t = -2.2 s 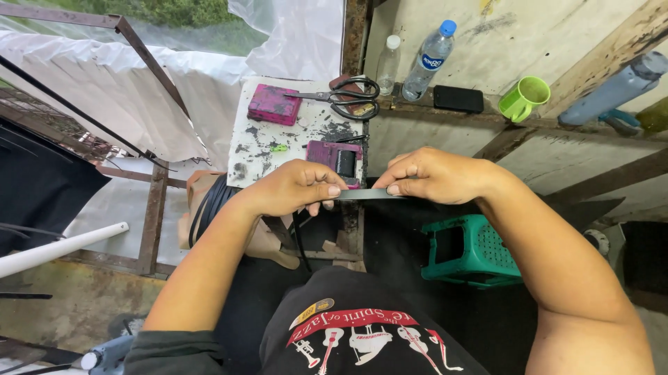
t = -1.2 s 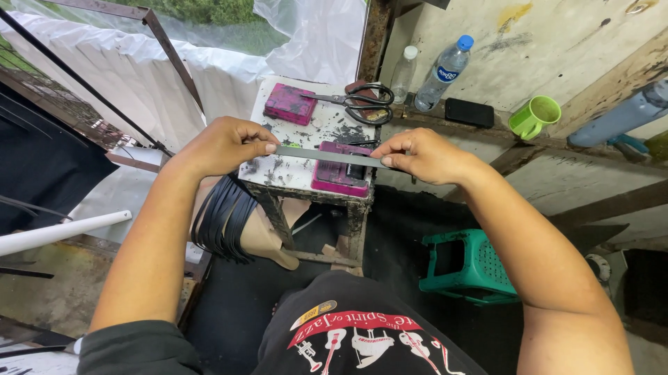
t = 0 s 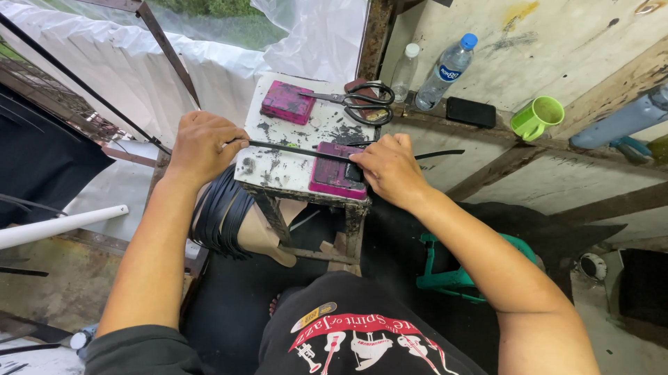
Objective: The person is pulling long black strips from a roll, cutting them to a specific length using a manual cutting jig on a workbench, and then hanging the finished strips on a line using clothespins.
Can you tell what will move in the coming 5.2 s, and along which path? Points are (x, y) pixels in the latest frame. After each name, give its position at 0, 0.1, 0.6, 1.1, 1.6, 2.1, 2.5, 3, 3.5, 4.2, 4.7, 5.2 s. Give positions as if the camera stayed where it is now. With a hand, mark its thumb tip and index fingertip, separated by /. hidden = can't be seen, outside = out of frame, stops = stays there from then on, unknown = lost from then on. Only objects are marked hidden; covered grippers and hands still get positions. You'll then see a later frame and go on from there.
long black strip: (292, 150) (292, 151) (303, 158) (329, 160) (347, 163) (311, 152) (297, 157) (336, 164) (380, 172) (395, 170) (400, 156) (369, 159)
left hand: (243, 143)/(244, 137) (241, 145)/(243, 139) (260, 153)/(261, 148) (282, 154)/(284, 150) (305, 155)/(305, 153) (260, 145)/(262, 140) (247, 151)/(249, 148) (291, 154)/(292, 152) (335, 162)/(334, 160) (358, 155)/(354, 160) (361, 144)/(357, 149) (330, 151)/(335, 146)
right hand: (361, 164)/(355, 163) (359, 165)/(353, 165) (375, 169)/(370, 171) (400, 171)/(393, 173) (421, 175)/(415, 175) (384, 165)/(376, 167) (367, 167)/(359, 168) (410, 176)/(402, 178) (452, 183)/(444, 184) (476, 189)/(466, 185) (470, 170)/(452, 167) (418, 164)/(408, 163)

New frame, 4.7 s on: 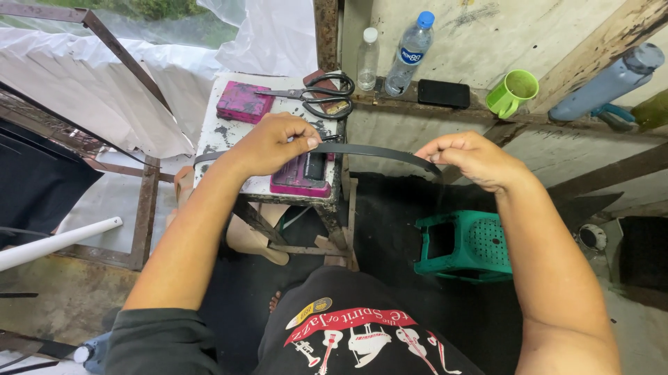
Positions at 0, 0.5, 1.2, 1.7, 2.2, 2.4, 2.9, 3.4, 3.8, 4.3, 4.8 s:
long black strip: (360, 149) (328, 155) (316, 163) (348, 166) (364, 164) (368, 162) (336, 157) (288, 152) (290, 158) (332, 162) (362, 164)
left hand: (316, 141)/(314, 147) (286, 151)/(292, 145) (275, 159)/(271, 154) (309, 162)/(302, 158) (331, 160)/(327, 157) (341, 158)/(336, 158) (299, 157)/(307, 149) (243, 150)/(239, 145) (246, 155)/(245, 149) (285, 158)/(283, 154) (317, 162)/(314, 159)
right hand: (435, 158)/(418, 156) (380, 156)/(370, 155) (376, 168)/(368, 169) (411, 171)/(405, 174) (433, 169)/(424, 168) (433, 162)/(417, 160) (381, 159)/(371, 157) (351, 158)/(336, 155) (351, 162)/(336, 160) (392, 169)/(377, 166) (423, 169)/(409, 169)

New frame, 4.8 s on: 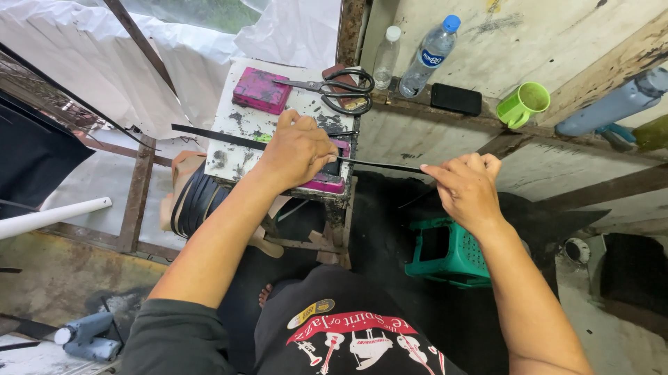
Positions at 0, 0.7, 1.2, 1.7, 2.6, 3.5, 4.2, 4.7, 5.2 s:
long black strip: (378, 165) (388, 164) (358, 154) (308, 148) (356, 159) (387, 162) (330, 149) (327, 156) (361, 163)
left hand: (333, 158)/(330, 155) (351, 156)/(347, 150) (330, 152)/(332, 146) (265, 144)/(263, 138) (316, 153)/(313, 150) (346, 150)/(345, 146) (281, 144)/(281, 135) (282, 148)/(279, 144) (314, 156)/(309, 153)
right hand: (438, 175)/(424, 173) (449, 169)/(437, 172) (392, 156)/(382, 155) (365, 156)/(352, 153) (414, 167)/(398, 165) (433, 163)/(421, 165) (379, 159)/(376, 158) (378, 163)/(369, 163) (411, 168)/(401, 169)

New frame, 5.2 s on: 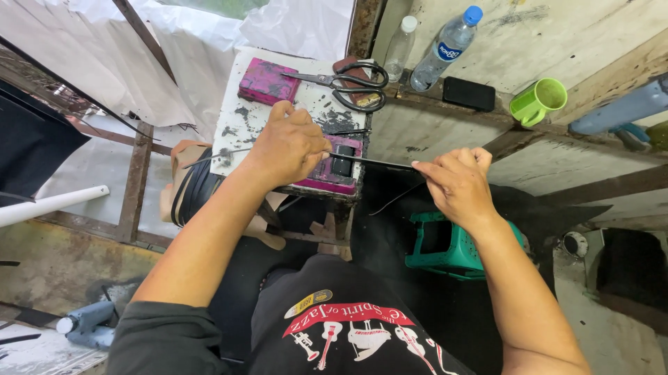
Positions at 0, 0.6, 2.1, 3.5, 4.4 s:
long black strip: (376, 162) (400, 163) (331, 148) (411, 169) (416, 161)
left hand: (327, 154)/(322, 151) (351, 152)/(351, 148) (257, 135)/(256, 130) (342, 153)/(337, 151) (363, 157)/(360, 155)
right hand: (427, 169)/(417, 170) (448, 171)/(441, 169) (390, 160)/(378, 156) (464, 180)/(456, 178) (450, 165)/(441, 165)

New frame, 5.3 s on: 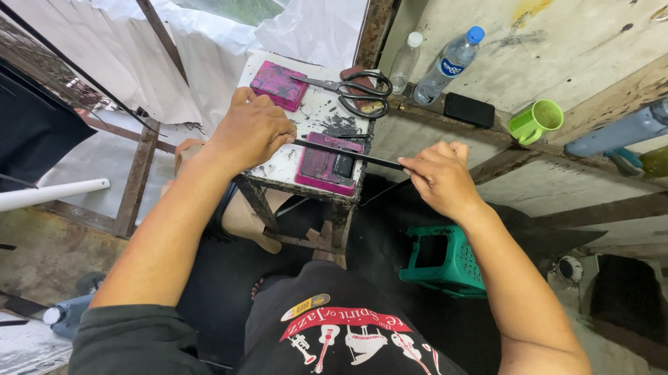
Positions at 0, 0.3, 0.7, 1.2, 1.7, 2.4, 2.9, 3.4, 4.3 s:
long black strip: (360, 156) (352, 156) (366, 162) (405, 173) (438, 176) (439, 142) (426, 151) (463, 174) (492, 202)
left hand: (292, 140)/(286, 137) (283, 138)/(275, 135) (299, 143)/(291, 140) (337, 151)/(332, 148) (362, 158)/(357, 155) (349, 148)/(348, 144) (344, 150)/(345, 146) (367, 179)/(369, 181) (429, 188)/(430, 187)
right hand: (407, 169)/(401, 165) (400, 168)/(392, 165) (415, 172)/(406, 172) (451, 184)/(444, 183) (486, 182)/(479, 183) (482, 156)/(475, 158) (467, 161)/(458, 161) (491, 187)/(484, 179) (502, 203)/(487, 204)

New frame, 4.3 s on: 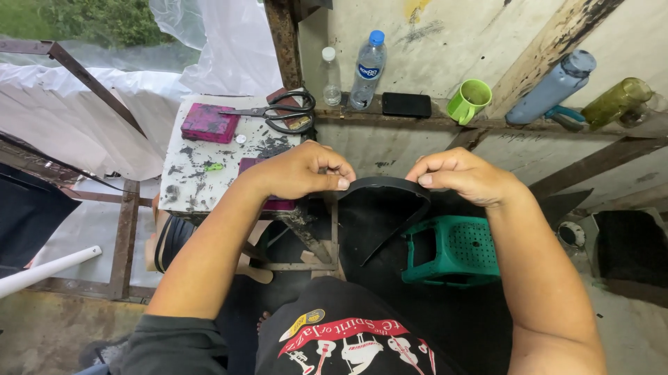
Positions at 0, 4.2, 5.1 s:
long black strip: (409, 186) outside outside
left hand: (346, 186)/(350, 185) outside unknown
right hand: (421, 185)/(409, 190) outside unknown

